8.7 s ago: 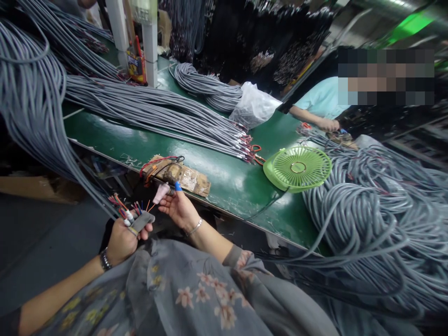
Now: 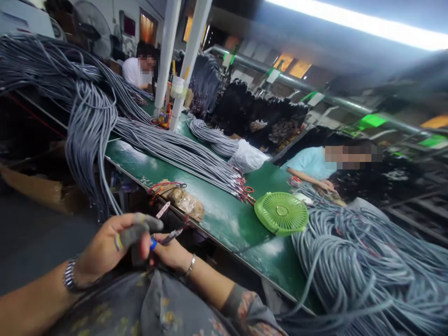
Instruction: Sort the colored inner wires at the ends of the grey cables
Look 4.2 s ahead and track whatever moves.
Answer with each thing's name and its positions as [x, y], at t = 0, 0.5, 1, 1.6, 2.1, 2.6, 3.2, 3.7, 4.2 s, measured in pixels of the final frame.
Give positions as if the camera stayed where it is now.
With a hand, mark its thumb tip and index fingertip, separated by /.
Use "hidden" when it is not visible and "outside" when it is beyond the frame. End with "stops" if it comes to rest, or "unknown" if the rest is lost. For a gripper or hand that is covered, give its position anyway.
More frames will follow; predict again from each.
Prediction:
bunch of grey cables with colored wire ends: hidden [152, 232] [143, 223] [144, 240] [138, 239] [139, 232] [135, 227] [139, 232] [136, 232]
left hand: [153, 232]/[156, 239] [119, 216]/[126, 214] [153, 229]/[153, 238] [150, 252]/[134, 264] [147, 232]/[142, 237] [156, 235]/[147, 244] [151, 230]/[143, 231] [154, 238]/[145, 244] [152, 236]/[143, 243]

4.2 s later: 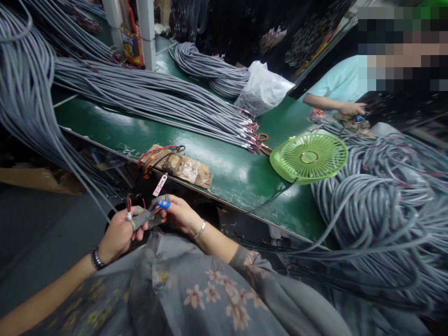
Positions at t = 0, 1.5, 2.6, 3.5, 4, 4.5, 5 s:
bunch of grey cables with colored wire ends: [134, 216] [132, 217] [131, 206] [131, 211] stops
left hand: [154, 216]/[146, 224] [149, 215]/[143, 225] [148, 209]/[143, 213] [151, 213]/[143, 219] [155, 209]/[147, 218] [156, 211]/[149, 222] [154, 209]/[147, 217]
right hand: [156, 201]/[157, 203] [154, 198]/[162, 203] [160, 177]/[159, 190] [168, 169]/[154, 186] [161, 172]/[153, 184] [166, 169]/[154, 185] [160, 175]/[154, 186]

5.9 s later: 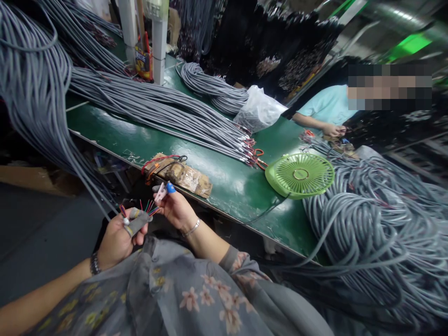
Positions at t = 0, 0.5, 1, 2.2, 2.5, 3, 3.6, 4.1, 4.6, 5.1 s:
right hand: [165, 179]/[156, 192] [162, 183]/[158, 192] [163, 182]/[157, 191] [150, 213]/[156, 213] [149, 213]/[154, 212] [160, 200]/[162, 205] [146, 211]/[156, 213] [151, 212]/[155, 212] [146, 212]/[154, 212] [157, 200]/[164, 204]

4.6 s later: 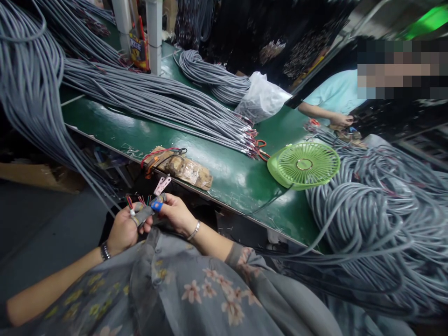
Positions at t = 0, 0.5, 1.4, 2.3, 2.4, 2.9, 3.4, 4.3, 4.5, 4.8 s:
bunch of grey cables with colored wire ends: [137, 213] [139, 217] [141, 204] [140, 209] [139, 210] [136, 208] [143, 215] [136, 213] [136, 205] [139, 203]
left hand: [156, 210]/[147, 217] [159, 215]/[150, 221] [156, 202]/[153, 204] [158, 209]/[153, 214] [158, 210]/[153, 216] [155, 205]/[150, 211] [158, 219]/[151, 222] [156, 213]/[150, 219] [154, 206]/[149, 211] [155, 200]/[151, 208]
right hand: [147, 205]/[155, 205] [158, 193]/[165, 197] [163, 173]/[157, 185] [166, 172]/[157, 184] [165, 174]/[158, 184] [163, 177]/[153, 192] [147, 211]/[153, 208] [166, 181]/[166, 190] [166, 173]/[156, 186] [163, 171]/[154, 183]

